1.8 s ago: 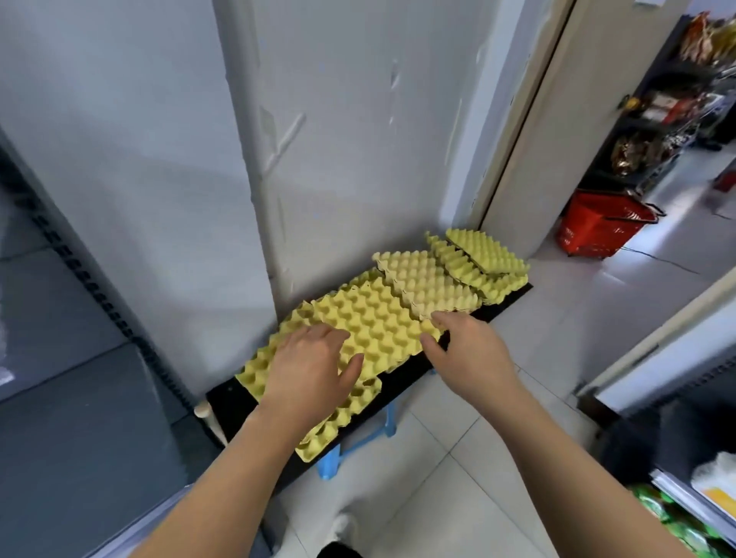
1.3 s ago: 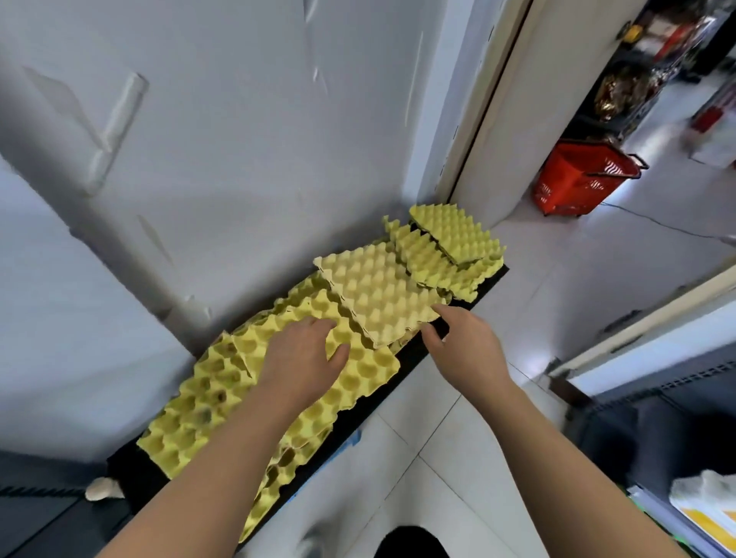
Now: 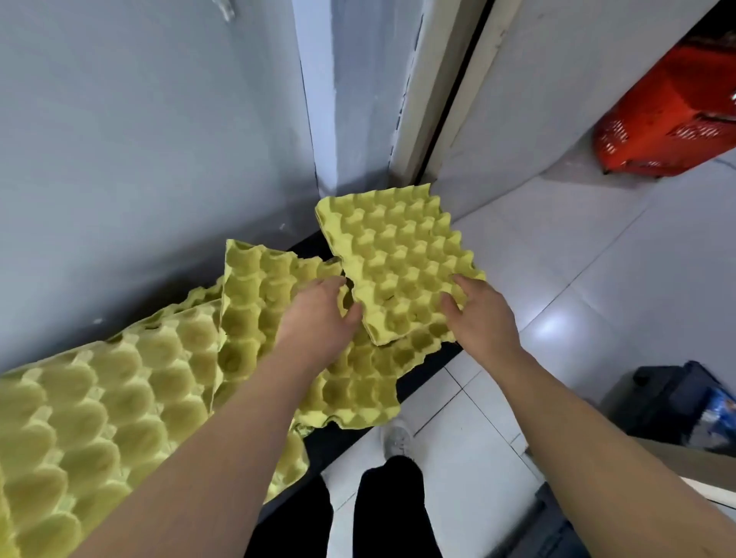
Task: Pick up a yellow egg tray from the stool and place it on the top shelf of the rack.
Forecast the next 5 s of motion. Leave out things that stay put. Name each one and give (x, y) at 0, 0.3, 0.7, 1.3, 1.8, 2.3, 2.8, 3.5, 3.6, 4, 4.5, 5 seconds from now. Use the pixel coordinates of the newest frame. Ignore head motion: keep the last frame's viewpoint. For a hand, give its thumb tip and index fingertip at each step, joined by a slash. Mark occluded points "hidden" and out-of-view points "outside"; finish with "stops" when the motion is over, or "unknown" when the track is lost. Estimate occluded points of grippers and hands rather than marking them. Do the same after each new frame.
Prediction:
stack of yellow egg trays: (397, 262) (399, 261) (400, 259) (376, 276) (320, 316) (317, 313) (300, 285) hidden hidden hidden hidden hidden
left hand: (359, 298)/(342, 272) (385, 288)/(353, 264) (391, 283)/(357, 258) (336, 313)/(301, 277) (267, 352)/(236, 316) (271, 367)/(230, 313) (227, 364)/(162, 309) unknown
right hand: (446, 289)/(456, 271) (452, 274)/(465, 256) (453, 277)/(462, 258) (440, 306)/(464, 279) (373, 365)/(402, 352) (361, 371)/(396, 361) (378, 335)/(421, 310) unknown

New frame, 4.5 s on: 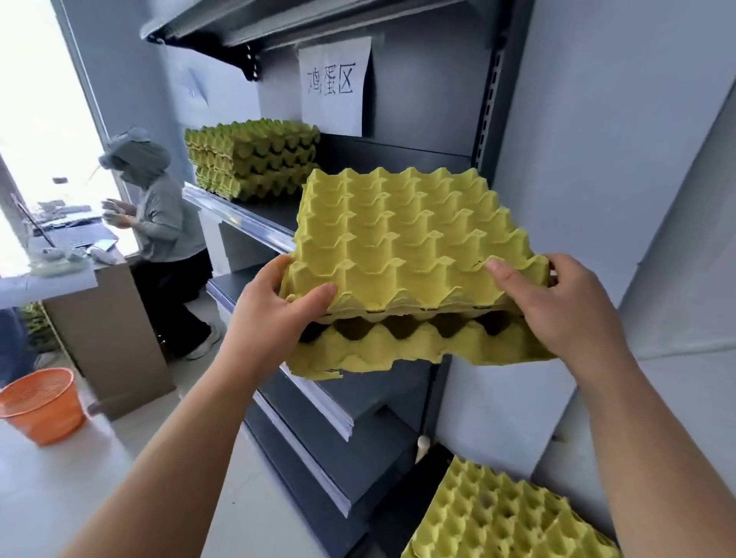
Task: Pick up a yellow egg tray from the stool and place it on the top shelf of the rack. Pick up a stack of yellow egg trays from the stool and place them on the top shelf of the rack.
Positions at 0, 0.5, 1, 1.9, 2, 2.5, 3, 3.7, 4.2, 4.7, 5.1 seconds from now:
stack of yellow egg trays: (412, 265) (352, 198) (314, 188) (313, 198) stops
left hand: (336, 288)/(319, 260) (290, 194)/(290, 196) (258, 167)/(264, 169) (265, 172)/(274, 173) (266, 170)/(271, 165) (321, 257)/(338, 253) (503, 536)/(511, 534) outside outside outside outside
right hand: (491, 260)/(516, 281) (394, 183)/(418, 206) (333, 174)/(362, 187) (313, 189)/(340, 204) (312, 188)/(341, 197) (353, 285)/(379, 282) outside outside outside outside outside

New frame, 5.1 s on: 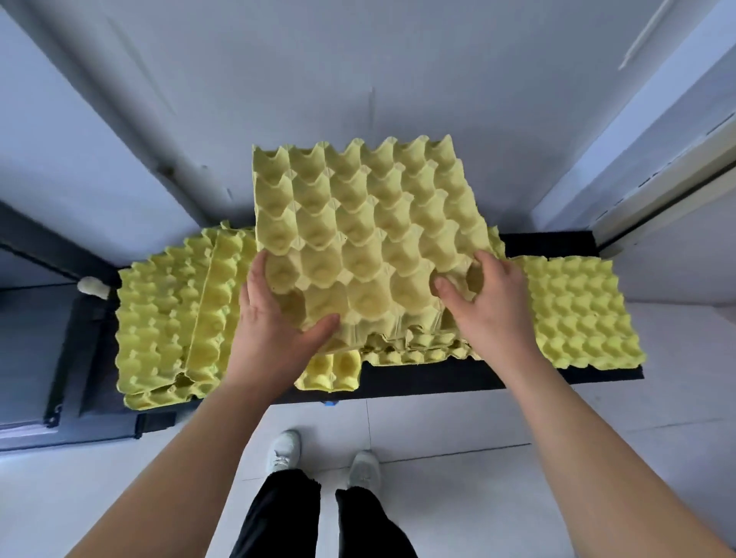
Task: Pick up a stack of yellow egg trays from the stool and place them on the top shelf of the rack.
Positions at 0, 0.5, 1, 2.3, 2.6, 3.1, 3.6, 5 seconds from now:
pale yellow egg tray: (366, 242) outside hidden hidden hidden hidden hidden hidden
left hand: (338, 316)/(263, 245) outside unknown
right hand: (438, 277)/(475, 245) (12, 298)/(125, 213) unknown

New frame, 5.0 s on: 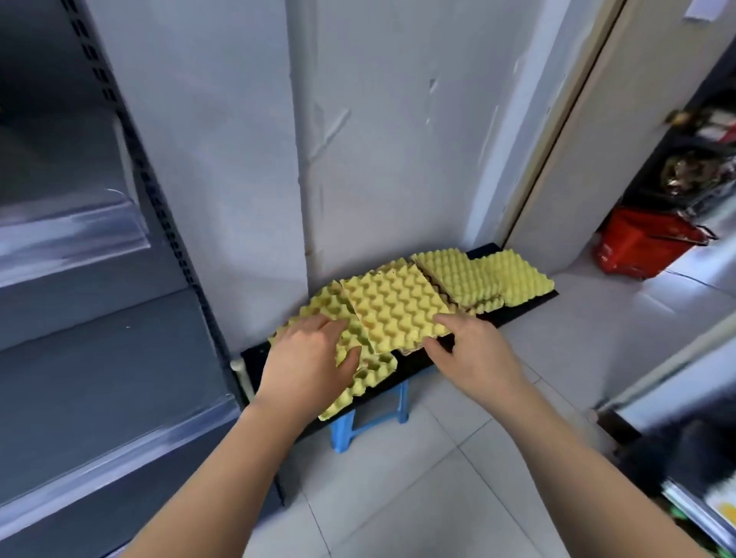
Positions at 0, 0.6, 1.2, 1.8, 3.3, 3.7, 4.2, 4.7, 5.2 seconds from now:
thin stack of yellow egg trays: (393, 306) (393, 306) (396, 300) (382, 288) (331, 322) (335, 309) (317, 298) (3, 528) hidden
left hand: (358, 351)/(344, 336) (395, 308)/(378, 293) (386, 324)/(359, 310) (378, 317)/(346, 316) (320, 345)/(290, 349) (323, 335)/(299, 343) (299, 354)/(268, 366) outside unknown
right hand: (422, 335)/(431, 313) (452, 291)/(455, 282) (431, 307)/(439, 295) (419, 290)/(422, 279) (369, 316)/(368, 293) (378, 301)/(380, 281) (377, 274)/(370, 247) (176, 393)/(189, 376) unknown

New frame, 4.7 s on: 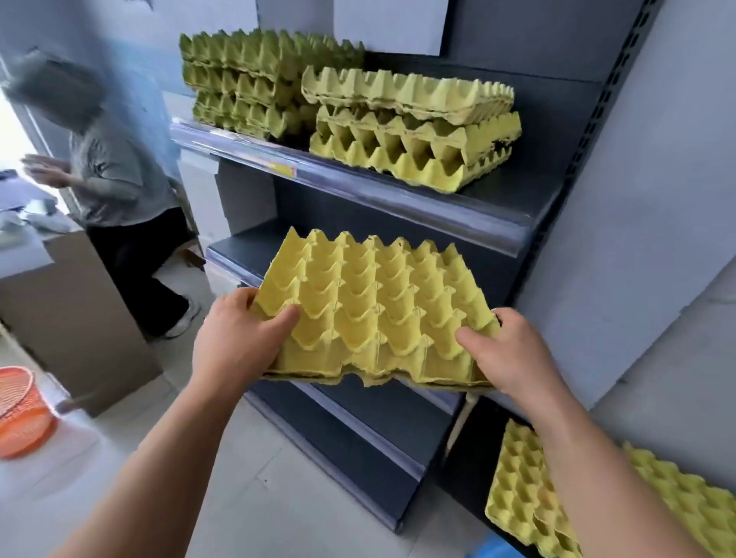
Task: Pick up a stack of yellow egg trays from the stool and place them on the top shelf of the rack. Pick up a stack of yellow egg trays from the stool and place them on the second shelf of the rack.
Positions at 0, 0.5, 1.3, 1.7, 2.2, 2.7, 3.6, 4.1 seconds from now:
thin stack of yellow egg trays: (374, 308) (82, 170) outside (380, 11) (387, 42) (374, 25) hidden hidden
left hand: (297, 304)/(280, 300) outside outside/(217, 10) outside/(295, 3) (341, 28)/(320, 27) (336, 11)/(337, 5) (670, 464)/(657, 449) outside
right hand: (458, 329)/(468, 331) (188, 182)/(210, 192) outside (464, 8)/outside (455, 33)/(471, 36) (433, 12)/(471, 4) outside outside

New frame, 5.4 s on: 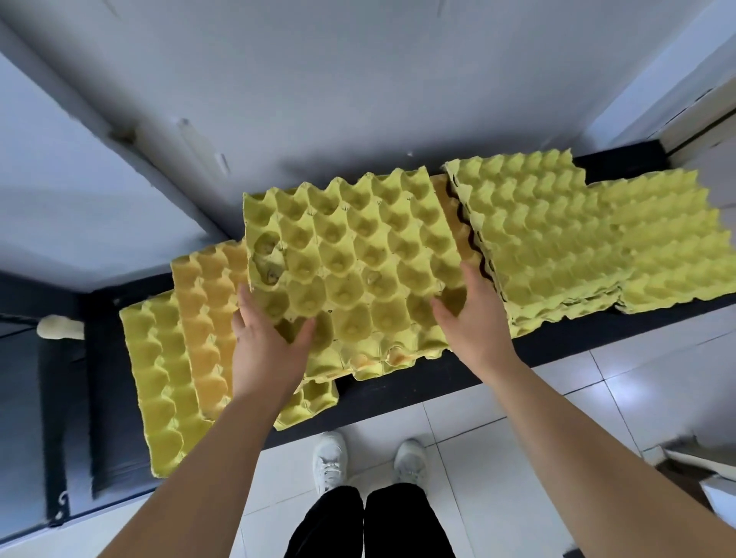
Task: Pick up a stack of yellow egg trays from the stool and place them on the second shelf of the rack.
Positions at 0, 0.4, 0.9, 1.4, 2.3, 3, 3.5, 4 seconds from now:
stack of yellow egg trays with a dented cup: (351, 270) (371, 228) (119, 411) hidden hidden hidden hidden hidden
left hand: (315, 316)/(242, 278) (325, 294)/(232, 254) outside unknown
right hand: (431, 296)/(463, 256) (482, 263)/(525, 211) (369, 420)/(424, 229) unknown

